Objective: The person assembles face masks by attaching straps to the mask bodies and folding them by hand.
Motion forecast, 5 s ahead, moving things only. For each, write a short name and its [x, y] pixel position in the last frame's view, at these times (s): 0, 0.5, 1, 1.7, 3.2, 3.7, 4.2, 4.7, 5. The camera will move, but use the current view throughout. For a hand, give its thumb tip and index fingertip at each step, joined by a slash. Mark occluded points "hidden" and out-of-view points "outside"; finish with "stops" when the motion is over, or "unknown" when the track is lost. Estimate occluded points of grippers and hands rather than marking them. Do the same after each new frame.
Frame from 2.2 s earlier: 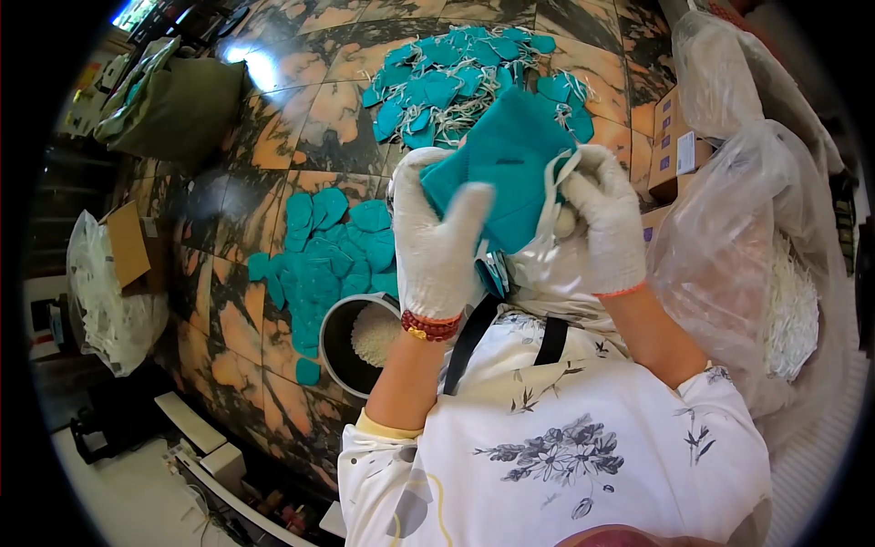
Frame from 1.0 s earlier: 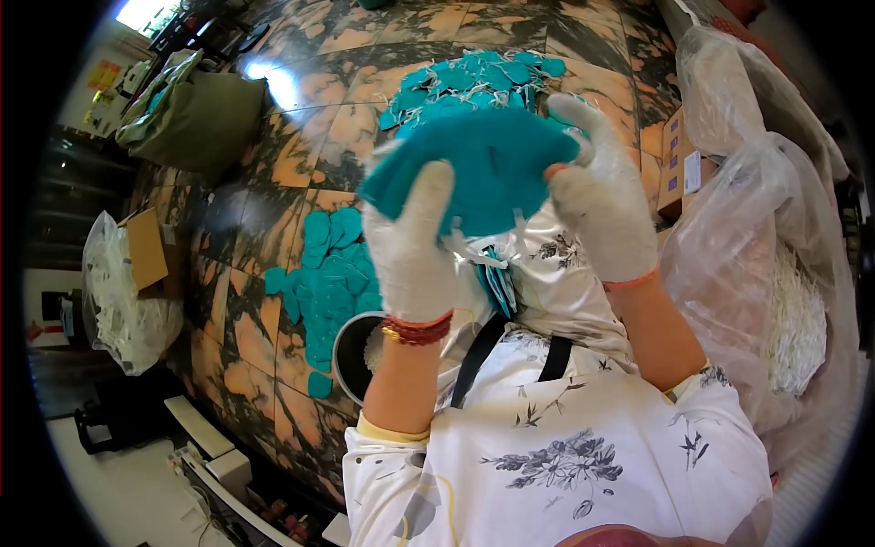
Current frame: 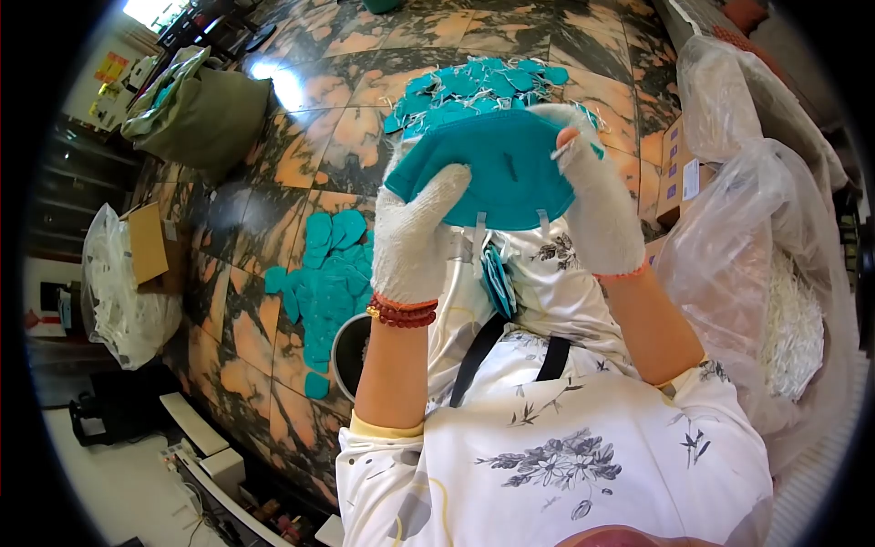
stack of teal face masks: [485, 170] [507, 146] [612, 101] [575, 297] [669, 247] [572, 167] [569, 150] [597, 131] [666, 159]
bunch of white elastic straps: [481, 243] [487, 241] [538, 212] hidden [634, 347] [554, 229] [543, 245] [564, 243] [571, 276]
left hand: [448, 165]/[452, 132] [487, 212]/[478, 176] [504, 282]/[519, 281] [508, 349]/[508, 333] [331, 399]/[340, 402] [389, 351]/[375, 322] [527, 307]/[537, 265] [538, 286]/[547, 293] [515, 324]/[513, 334]
right hand: [551, 138]/[532, 120] [504, 187]/[503, 187] [624, 120]/[591, 115] [573, 290]/[563, 276] [651, 298]/[640, 264] [598, 174]/[565, 154] [592, 138]/[537, 130] [629, 123]/[585, 118] [643, 180]/[619, 155]

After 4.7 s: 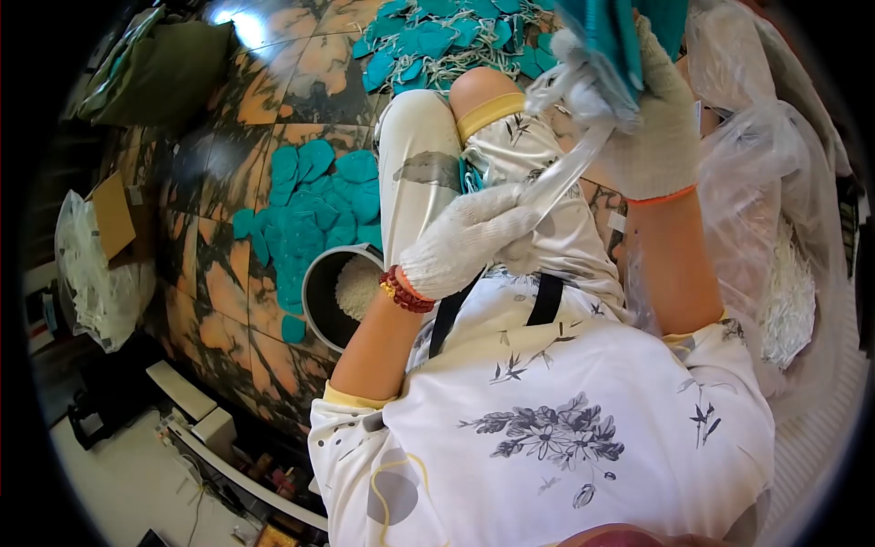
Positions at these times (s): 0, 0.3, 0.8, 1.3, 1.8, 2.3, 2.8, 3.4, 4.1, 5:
stack of teal face masks: [615, 38] [696, 86] [566, 328] [597, 421] [644, 159] [451, 203] [373, 163] [454, 241] [455, 264] [453, 352]
bunch of white elastic straps: [567, 167] [573, 207] [516, 284] [525, 376] [505, 324] [479, 260] [447, 188] [437, 177] [465, 206] [488, 263]
left hand: [532, 217]/[542, 226] [502, 262]/[500, 272] [489, 288]/[507, 277] [465, 399]/[472, 379] [337, 299]/[339, 297] [397, 229]/[372, 176] [363, 184]/[360, 156] [407, 258]/[411, 230] [456, 255]/[413, 172] [483, 342]/[469, 301]
right hand: [656, 37]/[602, 21] [666, 105]/[639, 72] [538, 303]/[519, 288] [608, 404]/[558, 376] [640, 171]/[628, 147] [459, 211]/[444, 182] [498, 138]/[487, 89] [478, 208]/[438, 182] [515, 208]/[498, 197] [522, 359]/[522, 353]

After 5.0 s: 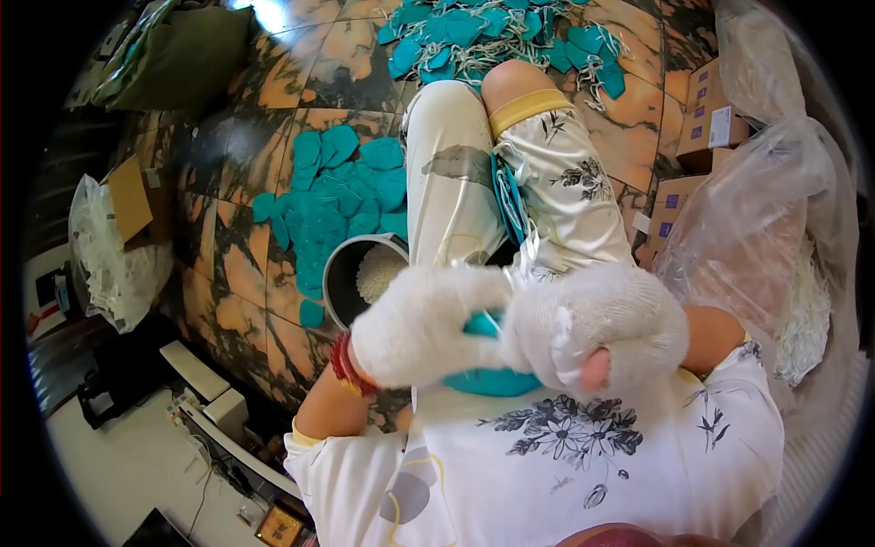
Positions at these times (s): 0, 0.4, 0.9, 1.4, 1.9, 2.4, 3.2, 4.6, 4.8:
stack of teal face masks: [485, 362] [498, 391] [453, 341] [468, 328] [396, 337] [459, 336] [434, 297] [492, 362] [494, 394]
bunch of white elastic straps: [526, 273] [507, 316] [400, 240] [504, 243] [641, 287] [492, 295] [507, 245] [559, 282] [586, 322]
left hand: [514, 350]/[502, 308] [518, 410]/[506, 368] [458, 328]/[436, 292] [475, 318]/[458, 278] [367, 298]/[371, 304] [426, 302]/[417, 291] [385, 219]/[464, 226] [499, 325]/[488, 293] [510, 390]/[492, 365]
right hand: [558, 378]/[557, 371] [589, 435]/[588, 420] [580, 281]/[545, 238] [521, 292]/[505, 281] [706, 200]/[680, 214] [468, 304]/[450, 275] [475, 247]/[467, 219] [545, 331]/[514, 314] [572, 419]/[557, 401]

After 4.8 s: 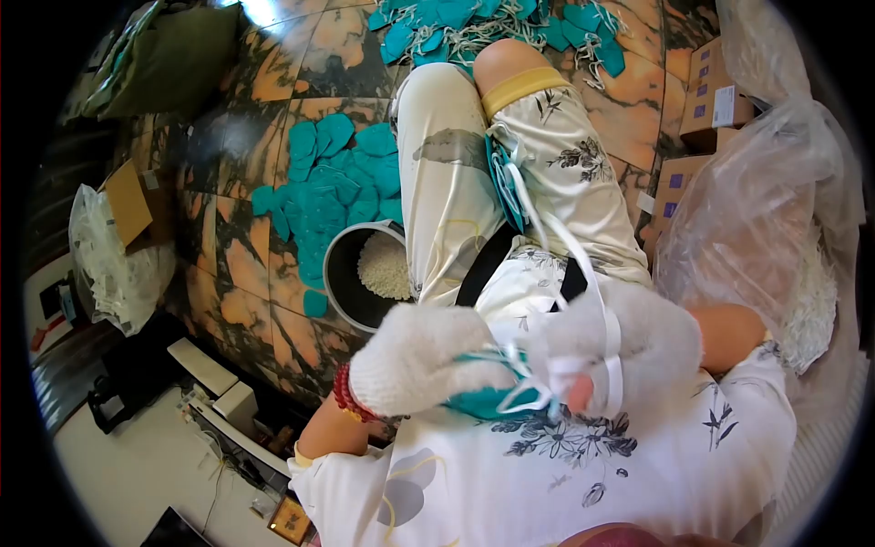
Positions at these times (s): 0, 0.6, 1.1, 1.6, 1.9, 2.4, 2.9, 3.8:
stack of teal face masks: [489, 387] [429, 318] [499, 369] [263, 207] hidden hidden hidden hidden
stack of teal face masks: [506, 183] [506, 183] [506, 183] [506, 183] [506, 183] [519, 212] [510, 354] [525, 221]
bunch of white elastic straps: [581, 315] [439, 236] [484, 287] hidden hidden hidden hidden hidden
left hand: [505, 383]/[488, 356] [436, 306]/[413, 286] [483, 345]/[482, 302] [242, 213]/[234, 213] [328, 191]/[306, 158] [490, 189]/[508, 181] [440, 341]/[452, 318] [452, 275]/[462, 245]
right hand: [565, 419]/[551, 398] [467, 337]/[420, 243] [493, 265]/[500, 298] [858, 232]/[853, 226] [831, 275]/[832, 265] unknown

